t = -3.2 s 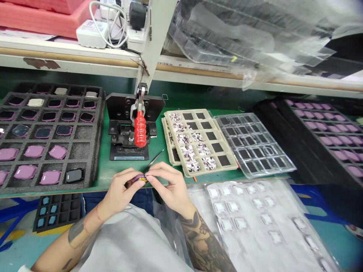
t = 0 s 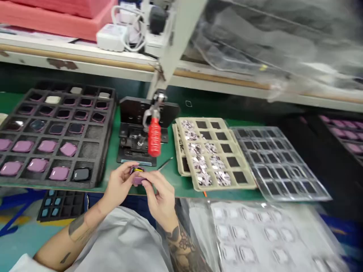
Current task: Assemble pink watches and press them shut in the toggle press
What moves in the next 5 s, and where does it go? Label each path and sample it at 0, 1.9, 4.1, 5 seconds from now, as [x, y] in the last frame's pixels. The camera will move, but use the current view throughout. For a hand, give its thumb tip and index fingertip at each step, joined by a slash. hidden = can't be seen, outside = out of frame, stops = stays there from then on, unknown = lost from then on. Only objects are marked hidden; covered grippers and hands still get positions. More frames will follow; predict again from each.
pink watch: [137, 172] [131, 179] [132, 144] hidden
pink watch back cover: [138, 179] [126, 176] hidden hidden
left hand: [140, 173]/[139, 165] [138, 186]/[135, 174] [88, 150]/[89, 143] [80, 132]/[78, 128]

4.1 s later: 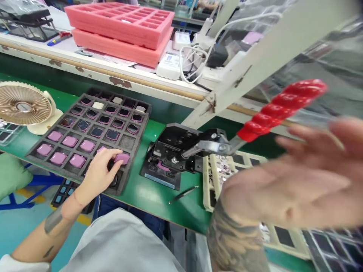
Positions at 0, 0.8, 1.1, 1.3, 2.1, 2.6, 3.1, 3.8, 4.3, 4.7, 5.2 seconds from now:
black tweezers: [184, 194] [184, 194] [171, 197] [219, 222] [188, 206] [179, 193] [199, 202] [184, 199] stops
pink watch: [112, 135] [114, 136] [112, 132] [115, 150] [158, 188] [157, 189] [165, 185] [161, 194] [159, 194] [162, 195] [158, 199]
left hand: [122, 161]/[123, 153] [117, 141]/[112, 135] [110, 135]/[111, 131] [115, 150]/[117, 145] [163, 192]/[162, 180] [161, 193]/[161, 179] [165, 185]/[165, 178] [160, 194]/[158, 189] [157, 196]/[156, 187] [163, 197]/[164, 194] [156, 199]/[162, 197]
right hand: [291, 151]/[265, 129] [205, 193]/[198, 181] [186, 205]/[178, 195] [204, 211]/[204, 204] [173, 196]/[174, 192] [173, 191]/[173, 189] [187, 198]/[186, 196] [219, 196]/[211, 185] [242, 185]/[233, 175] [182, 200]/[182, 199] [159, 206]/[162, 204]

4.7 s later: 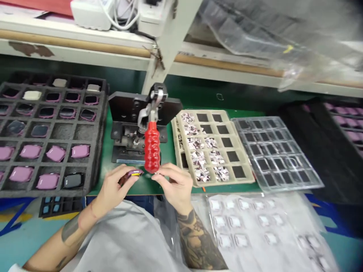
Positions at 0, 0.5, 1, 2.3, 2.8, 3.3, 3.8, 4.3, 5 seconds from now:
red toggle press lever: [152, 147] [152, 147] [152, 147] [152, 147] [152, 147] [152, 147] [152, 147] [158, 146] [230, 24]
pink watch: [134, 175] [130, 180] [133, 189] hidden [154, 182] [129, 169] [133, 169] [130, 170] [130, 196]
pink watch back cover: [271, 238] [271, 238] [271, 238] [276, 239] [249, 229] [131, 177] [133, 170] [131, 170] [132, 195]
left hand: [136, 176]/[138, 173] [129, 180]/[135, 176] [137, 191]/[141, 193] unknown
right hand: [151, 173]/[150, 172] [131, 187]/[135, 183] [135, 201]/[143, 189] [279, 249]/[283, 239] [251, 229]/[248, 220] [135, 183]/[129, 179] [136, 172]/[137, 163] [149, 168]/[156, 150] [136, 162]/[130, 150]

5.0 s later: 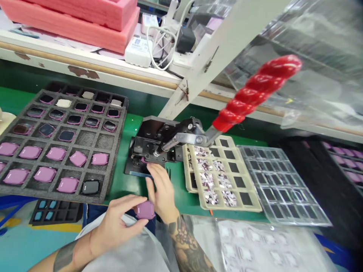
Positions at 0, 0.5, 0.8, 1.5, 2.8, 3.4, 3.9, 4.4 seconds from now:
black tweezers: [168, 183] [168, 183] [168, 183] [168, 183] hidden [178, 201] [166, 193] [166, 185]
pink watch: [145, 160] [150, 166] [168, 177] [129, 179] [103, 143] stops
pink watch: [145, 210] [142, 187] [146, 164] [148, 160] hidden hidden hidden hidden
pink watch: [67, 136] [67, 136] [67, 136] [67, 136] [68, 128] [140, 186] [139, 186] [139, 182]
pink watch back cover: [145, 210] [142, 187] hidden hidden hidden hidden hidden hidden
left hand: [144, 216]/[149, 200] [140, 192]/[143, 179] [141, 170]/[148, 162] [136, 187]/[133, 173] [75, 134]/[70, 127] [146, 187]/[144, 177] [143, 189]/[141, 174] [144, 184]/[141, 170]
right hand: [151, 177]/[147, 164] [154, 171]/[149, 161] [170, 184]/[169, 170] [138, 189]/[130, 183] [170, 182]/[170, 174] [168, 195]/[168, 190] [153, 189]/[151, 185] [165, 188]/[164, 184]

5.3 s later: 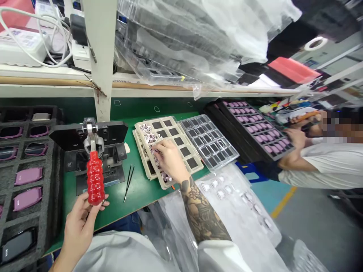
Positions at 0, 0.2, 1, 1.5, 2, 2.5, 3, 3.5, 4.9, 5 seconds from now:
pink watch: hidden hidden [98, 204] [98, 209] [120, 210] [127, 210] [113, 200] [111, 203] [87, 188] [89, 188]
pink watch back cover: [221, 193] [221, 193] [221, 193] [221, 193] [224, 196] [227, 199] [220, 190] [217, 193] [92, 201] [93, 202]
left hand: [98, 201]/[97, 192] [98, 200]/[96, 193] [108, 203]/[110, 198] [104, 203]/[107, 205] [119, 209]/[118, 204] [126, 209]/[121, 197] [112, 201]/[103, 184] [112, 203]/[107, 187] [95, 190]/[92, 178] [95, 191]/[93, 178]
right hand: [156, 151]/[149, 150] [153, 151]/[148, 150] [113, 193]/[109, 196] [102, 213]/[100, 195] [132, 217]/[134, 197] [225, 201]/[225, 193] [214, 194]/[219, 193] [223, 198]/[219, 192] [95, 210]/[87, 202] [99, 206]/[91, 198]

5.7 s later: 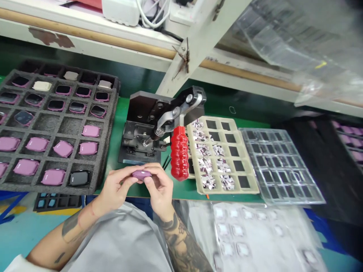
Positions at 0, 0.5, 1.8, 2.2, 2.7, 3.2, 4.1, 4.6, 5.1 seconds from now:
red toggle press lever: [180, 153] hidden [208, 39] [208, 39] [208, 39] [208, 39] [208, 39] hidden hidden
pink watch: hidden hidden [160, 165] [159, 177] [143, 172] [141, 174] [156, 189] [164, 197] [196, 219]
pink watch: [141, 175] [137, 173] [145, 152] [145, 151] [145, 151] [145, 151] hidden hidden hidden
left hand: [137, 177]/[144, 169] [140, 181]/[142, 166] [138, 158]/[143, 149] [147, 170]/[151, 156] [146, 170]/[145, 165] [145, 172]/[143, 167] unknown

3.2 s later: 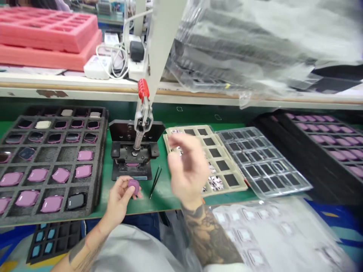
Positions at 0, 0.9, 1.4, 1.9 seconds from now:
pink watch: [133, 187] [148, 199] [157, 207] [189, 223]
right hand: [170, 151]/[167, 136] [130, 179]/[137, 166] [160, 222]/[157, 211] [192, 234]/[187, 226]

